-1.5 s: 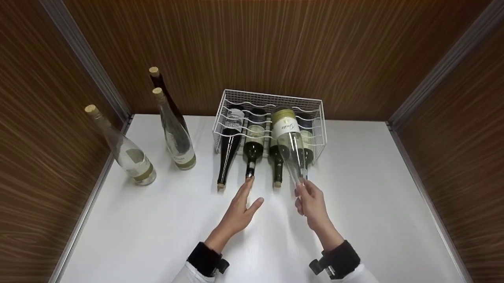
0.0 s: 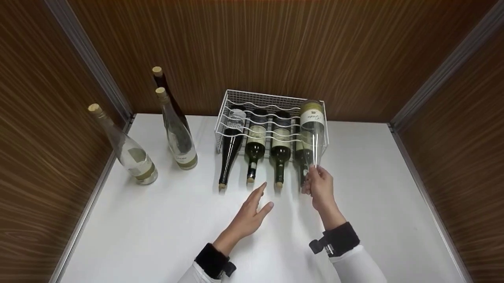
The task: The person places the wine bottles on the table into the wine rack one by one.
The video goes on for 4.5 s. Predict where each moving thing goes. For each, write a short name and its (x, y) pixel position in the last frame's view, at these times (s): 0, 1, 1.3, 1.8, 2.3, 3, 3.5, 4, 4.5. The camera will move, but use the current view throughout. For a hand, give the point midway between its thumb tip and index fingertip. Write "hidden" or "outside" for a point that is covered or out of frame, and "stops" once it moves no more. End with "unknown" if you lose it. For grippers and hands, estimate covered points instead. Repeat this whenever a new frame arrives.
right hand: (313, 166) (314, 155) (314, 155) (315, 155) (316, 157) (325, 156) (304, 159) (284, 167) (275, 170)

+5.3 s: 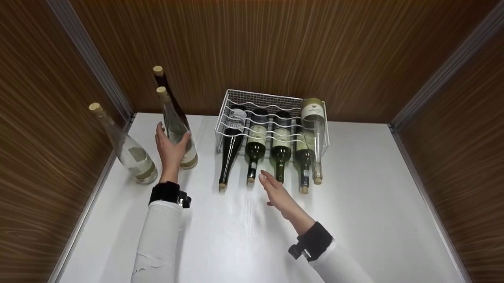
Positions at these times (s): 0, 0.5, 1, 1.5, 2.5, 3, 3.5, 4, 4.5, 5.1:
clear wine bottle with white and gold label: (179, 134) (179, 134) (183, 137) (193, 146) (218, 169) (221, 173) (223, 173) (225, 171) (235, 157) (252, 147)
left hand: (179, 125) (182, 124) (189, 127) (204, 137) (231, 168) (239, 176) (241, 176) (242, 178) (229, 172) (236, 177)
right hand: (265, 171) (266, 172) (266, 171) (265, 170) (264, 169) (253, 187) (253, 197) (256, 199) (263, 193) (270, 186)

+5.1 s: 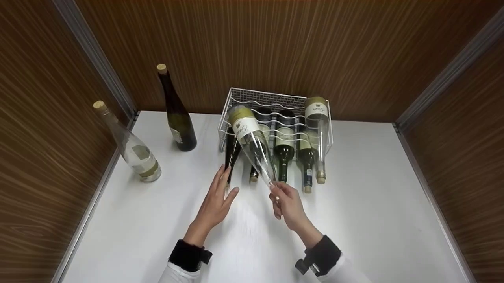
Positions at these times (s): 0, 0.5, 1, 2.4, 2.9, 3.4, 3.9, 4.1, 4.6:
clear wine bottle with white and gold label: (255, 146) (275, 141) (284, 139) (288, 131) stops
left hand: (239, 175) (249, 179) (259, 183) unknown
right hand: (273, 185) (285, 180) (289, 176) (290, 158) (289, 152) (289, 152) (289, 154) (295, 151) (296, 148)

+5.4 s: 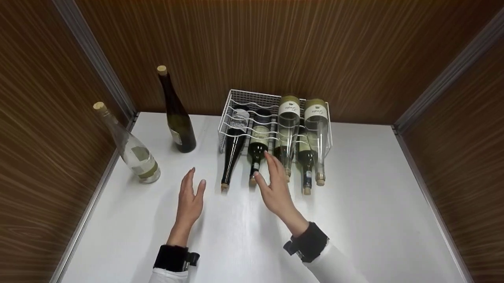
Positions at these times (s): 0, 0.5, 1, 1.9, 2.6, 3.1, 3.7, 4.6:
clear wine bottle with white and gold label: (131, 149) (131, 149) (131, 149) (131, 149) (131, 148) (135, 152) (153, 155) (189, 169)
left hand: (203, 172) (171, 173) (147, 174) (130, 148) (138, 141) (143, 144) (161, 147) (203, 164)
right hand: (264, 159) (255, 168) (251, 173) (250, 175) (238, 175) (231, 175) (231, 175) (237, 170)

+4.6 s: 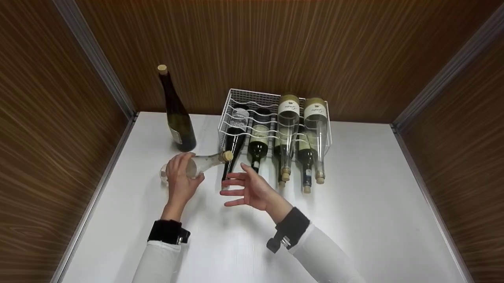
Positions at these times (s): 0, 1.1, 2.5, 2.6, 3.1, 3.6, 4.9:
clear wine bottle with white and gold label: (190, 167) (206, 179) (215, 175) (216, 173) (227, 158) (240, 145) (258, 137)
left hand: (203, 162) (218, 178) (228, 184) (226, 184) (221, 183) (226, 185) (238, 168)
right hand: (237, 169) (237, 193) (244, 201) (245, 201) (253, 192) (258, 183) (262, 165)

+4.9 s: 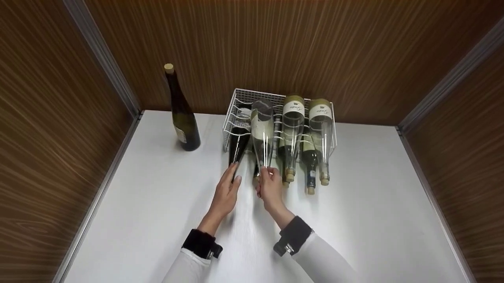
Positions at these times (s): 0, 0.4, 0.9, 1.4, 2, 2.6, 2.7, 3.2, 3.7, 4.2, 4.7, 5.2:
left hand: (243, 168) (243, 168) (243, 168) (242, 169) (242, 168) (244, 168) (243, 169) (243, 169) (238, 166) (221, 157) (205, 148) (193, 138)
right hand: (266, 165) (266, 160) (265, 153) (265, 149) (260, 151) (262, 155) (261, 155) (261, 156) (261, 156) (264, 159) (270, 157) (262, 155)

